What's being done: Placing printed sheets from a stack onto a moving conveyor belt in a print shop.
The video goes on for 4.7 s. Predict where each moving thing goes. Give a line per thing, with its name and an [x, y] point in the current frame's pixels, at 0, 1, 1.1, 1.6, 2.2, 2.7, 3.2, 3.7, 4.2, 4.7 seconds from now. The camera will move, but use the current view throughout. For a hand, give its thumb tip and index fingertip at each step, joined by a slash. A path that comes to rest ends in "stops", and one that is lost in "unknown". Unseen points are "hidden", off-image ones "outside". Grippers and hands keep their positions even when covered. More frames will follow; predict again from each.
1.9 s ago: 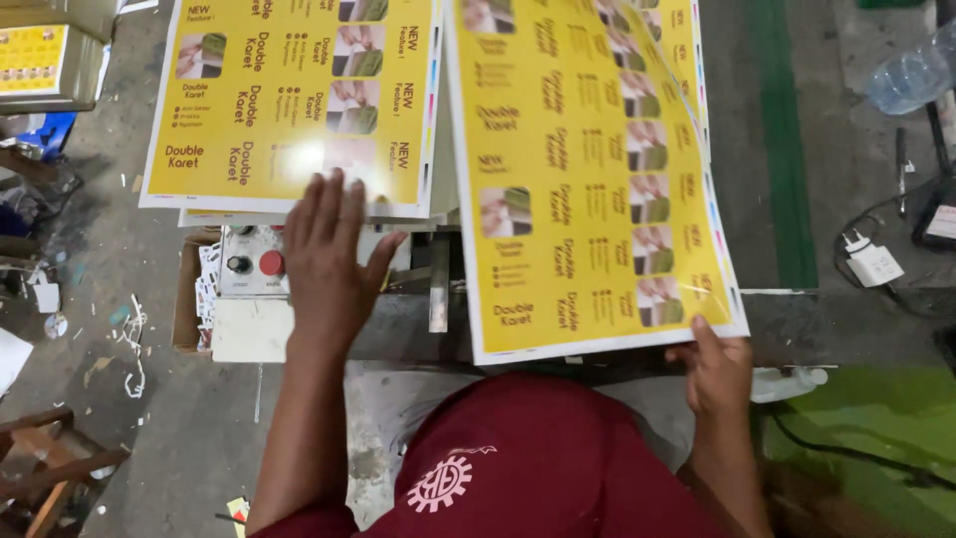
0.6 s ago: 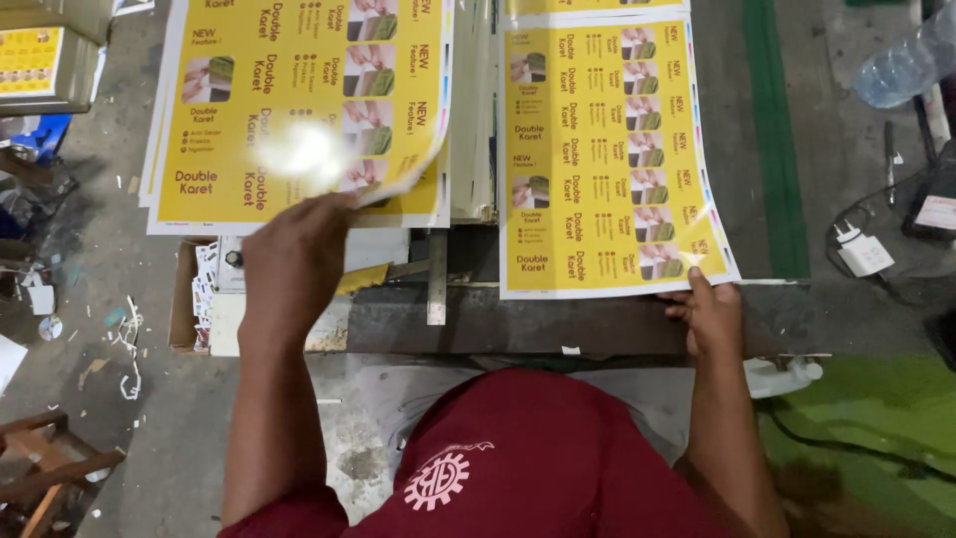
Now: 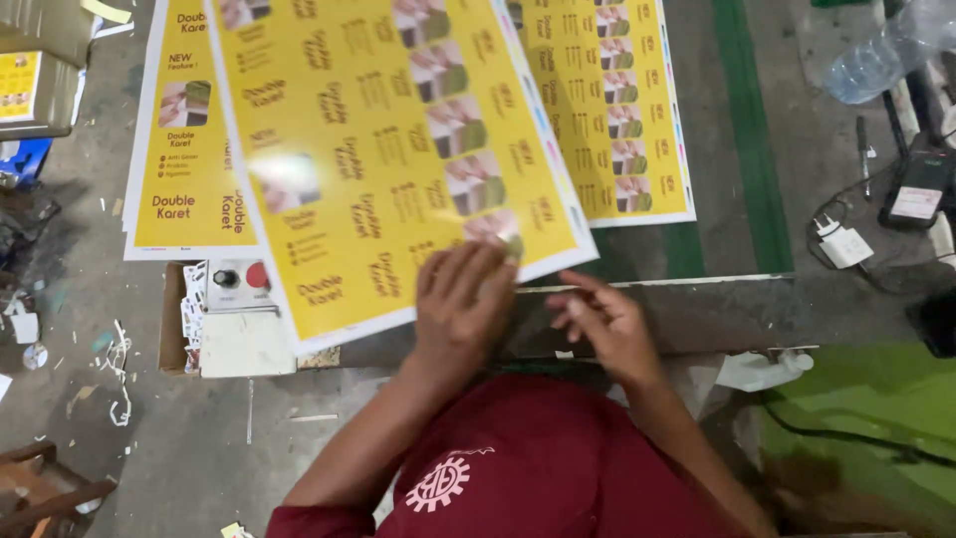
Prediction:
yellow printed sheet: [391, 134] [619, 196] [620, 206] [597, 191] [613, 54] [613, 54] [613, 54] [613, 54] [613, 54] hidden
yellow printed sheet: [187, 134] [278, 112] [281, 110] [301, 118] [330, 129] [448, 145] [582, 183] [608, 212] [587, 169] [598, 127]
yellow printed sheet: hidden hidden hidden [163, 125] [163, 125] [163, 125] [163, 125] [286, 100] [292, 115] [372, 126]
left hand: [510, 275]/[516, 262] [355, 253]/[344, 221] [335, 235]/[337, 218] [354, 249]/[351, 237] [385, 281]/[387, 265] [568, 325]/[556, 280] [394, 260]/[334, 204] [326, 205]/[321, 194] [356, 228]/[353, 218] [486, 289]/[488, 268]
right hand: [572, 305]/[565, 274] [725, 338]/[725, 335] [721, 345]/[722, 340] [681, 341]/[680, 336] [660, 307]/[664, 287] [597, 288]/[589, 277] [699, 329]/[698, 324] [704, 348]/[702, 345] [673, 296]/[674, 288] [618, 302]/[617, 278]

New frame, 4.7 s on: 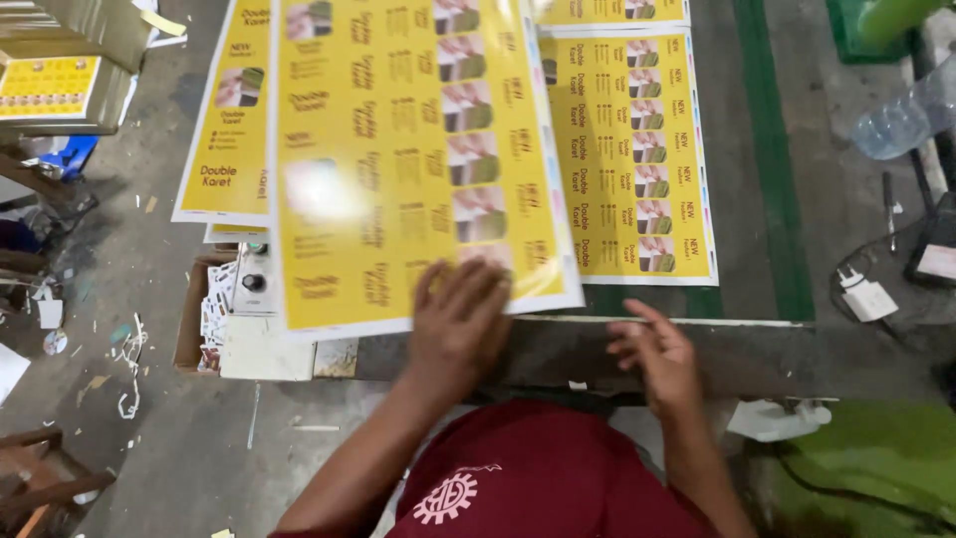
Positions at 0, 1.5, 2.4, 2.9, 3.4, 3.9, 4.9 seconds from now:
yellow printed sheet: [418, 142] [630, 243] [607, 74] [607, 74] [607, 74] [607, 74] hidden
yellow printed sheet: [232, 112] [340, 116] [397, 154] [513, 176] [623, 234] [635, 241] [605, 161]
yellow printed sheet: hidden hidden [323, 117] [323, 117] [323, 117] [341, 113] [351, 148]
left hand: [506, 305]/[510, 284] [384, 219]/[386, 219] [470, 295]/[471, 287] [559, 335]/[551, 298] [413, 251]/[393, 210] [363, 208]/[364, 195] [435, 252]/[439, 241]
right hand: [633, 326]/[633, 302] [726, 390]/[723, 384] [667, 336]/[669, 318] [636, 311]/[634, 296] [715, 371]/[712, 371] [726, 383]/[723, 382] [707, 333]/[715, 317]

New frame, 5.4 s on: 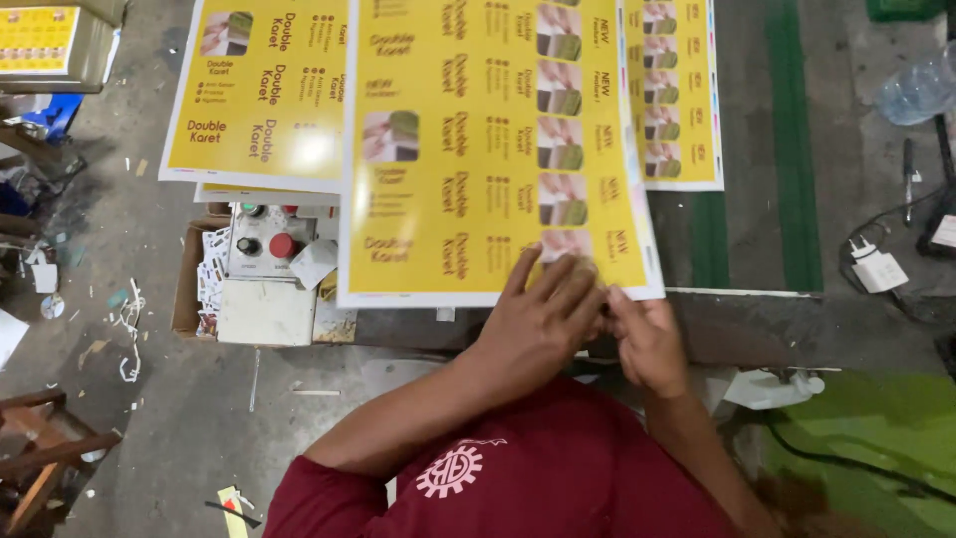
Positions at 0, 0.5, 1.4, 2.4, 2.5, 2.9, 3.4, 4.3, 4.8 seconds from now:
yellow printed sheet: [493, 127] [647, 170] [635, 175] [692, 79] [692, 79] [692, 79] [692, 79] hidden hidden
yellow printed sheet: [261, 82] [261, 82] [360, 82] [520, 135] [557, 157] [643, 196] [650, 212] [641, 97] [641, 97]
yellow printed sheet: hidden hidden [265, 58] [265, 58] [265, 58] [265, 58] [354, 54] [363, 82] [451, 130]
left hand: [601, 309]/[601, 287] [437, 233]/[389, 172] [427, 211]/[431, 197] [560, 301]/[558, 251] [500, 259]/[496, 212] [445, 209]/[412, 153] [398, 165]/[402, 157] [475, 215]/[477, 205] [560, 310]/[549, 269]
right hand: [617, 295]/[611, 275] [742, 339]/[741, 332] [712, 318]/[712, 312] [653, 277]/[652, 266] [679, 294]/[680, 284] [738, 361]/[733, 353] [737, 369]/[730, 364] [679, 315]/[683, 293] [617, 273]/[613, 254]

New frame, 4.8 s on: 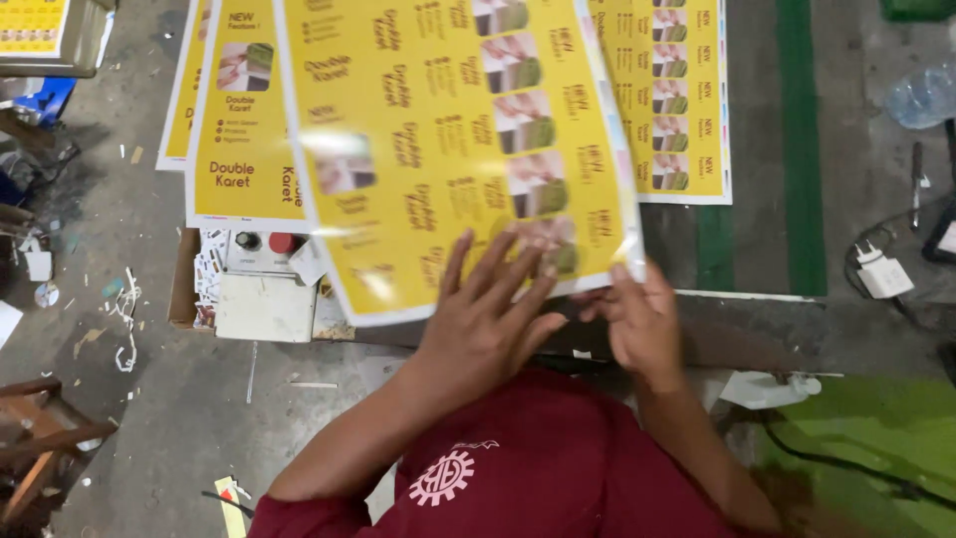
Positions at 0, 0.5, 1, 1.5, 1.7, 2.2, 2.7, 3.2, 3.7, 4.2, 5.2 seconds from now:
yellow printed sheet: [456, 131] [631, 191] [648, 224] [629, 171] [634, 143] outside outside outside outside outside hidden
yellow printed sheet: [246, 105] [342, 94] [357, 84] [354, 76] [342, 64] [464, 109] [595, 171] [667, 223] [660, 209] [647, 135] outside
yellow printed sheet: [178, 90] [178, 90] [178, 90] [178, 90] [178, 90] [178, 90] [178, 90] [178, 90] outside outside [699, 133]
left hand: [565, 313]/[553, 272] [405, 246]/[396, 204] [408, 208]/[410, 186] [413, 207]/[411, 181] [385, 200]/[388, 182] [570, 292]/[575, 267] [422, 245]/[407, 216] [394, 175]/[362, 121] [377, 151]/[373, 124] [388, 158]/[391, 135] [614, 297]/[615, 270]
right hand: [620, 272]/[615, 253] [763, 344]/[779, 316] [761, 368]/[773, 341] [736, 300]/[756, 279] [741, 288]/[764, 277] [602, 297]/[596, 267] [703, 322]/[703, 314] [766, 363]/[765, 360] [744, 350]/[746, 344] [706, 239]/[702, 240] [609, 281]/[590, 280]

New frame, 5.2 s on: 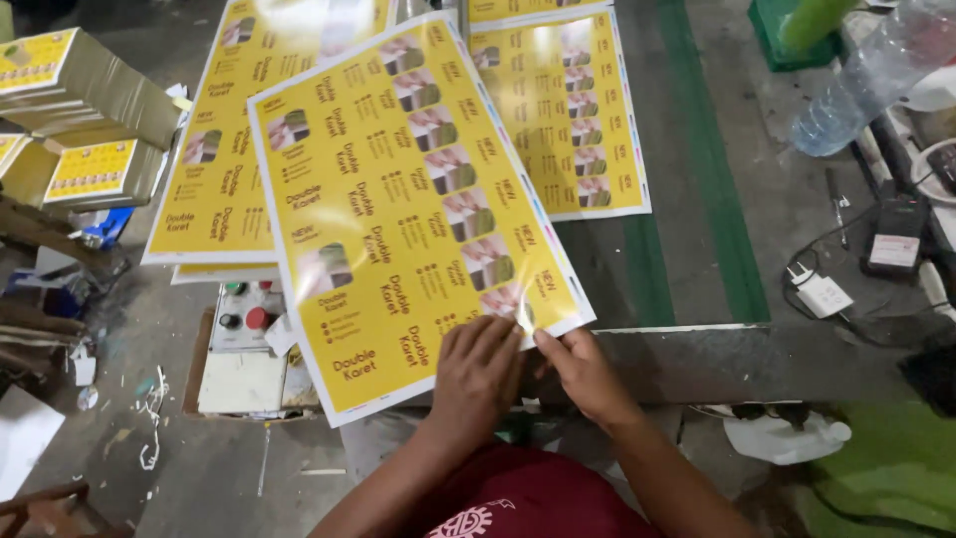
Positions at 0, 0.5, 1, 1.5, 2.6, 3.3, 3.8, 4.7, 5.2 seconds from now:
yellow printed sheet: [411, 217] [477, 258] [547, 274] [530, 216] [351, 135] [351, 135] [351, 135] hidden hidden
yellow printed sheet: [224, 127] [224, 127] [224, 127] [224, 167] [457, 222] [563, 268] [549, 214] [431, 96] [431, 96]
yellow printed sheet: hidden hidden hidden hidden [204, 150] [227, 161] [253, 161] [398, 194] [558, 242]
left hand: [522, 356]/[518, 329] [391, 287]/[378, 253] [350, 272]/[328, 240] [338, 276]/[339, 261] [362, 305]/[360, 283] [250, 241]/[247, 229] [314, 259]/[314, 254] [463, 352]/[453, 312] [343, 294]/[301, 251]
right hand: [542, 339]/[528, 339] [645, 380]/[640, 371] [679, 407]/[676, 399] [658, 310]/[659, 301] [637, 354]/[631, 348] [693, 411]/[691, 403] [667, 325]/[669, 322] [591, 329]/[587, 316] [675, 393]/[673, 386]

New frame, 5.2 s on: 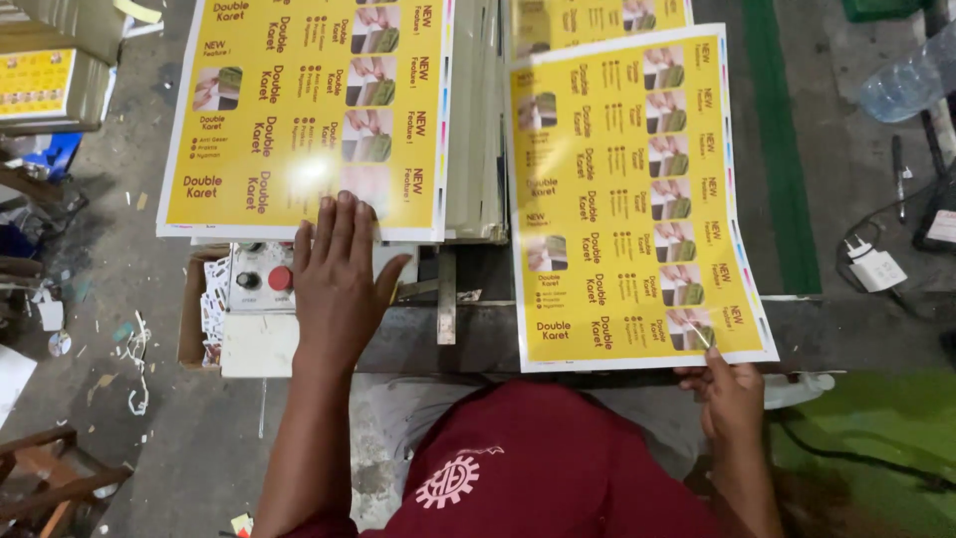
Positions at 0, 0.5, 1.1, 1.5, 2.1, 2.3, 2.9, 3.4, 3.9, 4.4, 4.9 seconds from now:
yellow printed sheet: [633, 202] [641, 218] [624, 168] [688, 76] [688, 76] [688, 76] [688, 76] [688, 76] hidden hidden hidden
yellow printed sheet: [311, 102] [350, 103] [361, 119] [395, 129] [538, 166] [560, 172] [640, 213] [631, 178] [686, 71] stops
yellow printed sheet: hidden hidden [200, 124] [200, 124] [200, 124] [200, 124] [319, 106] [343, 114] [393, 144] [485, 164] [623, 191]
left hand: [409, 254]/[366, 206] [363, 211]/[368, 208] [396, 241]/[395, 232] [429, 284]/[431, 267] [539, 322]/[525, 271] [422, 248]/[402, 212] [351, 213]/[351, 199] [397, 226]/[394, 214] [465, 287]/[466, 273] [568, 343]/[556, 289] [421, 256]/[369, 206]
right hand: [716, 353]/[713, 347] [713, 362]/[709, 359] [689, 289]/[686, 286] [650, 313]/[649, 293] [636, 299]/[630, 285] [686, 315]/[683, 306] [721, 352]/[719, 346] [696, 306]/[693, 300] [636, 315]/[634, 294] [624, 297]/[612, 295] [735, 343]/[735, 340]

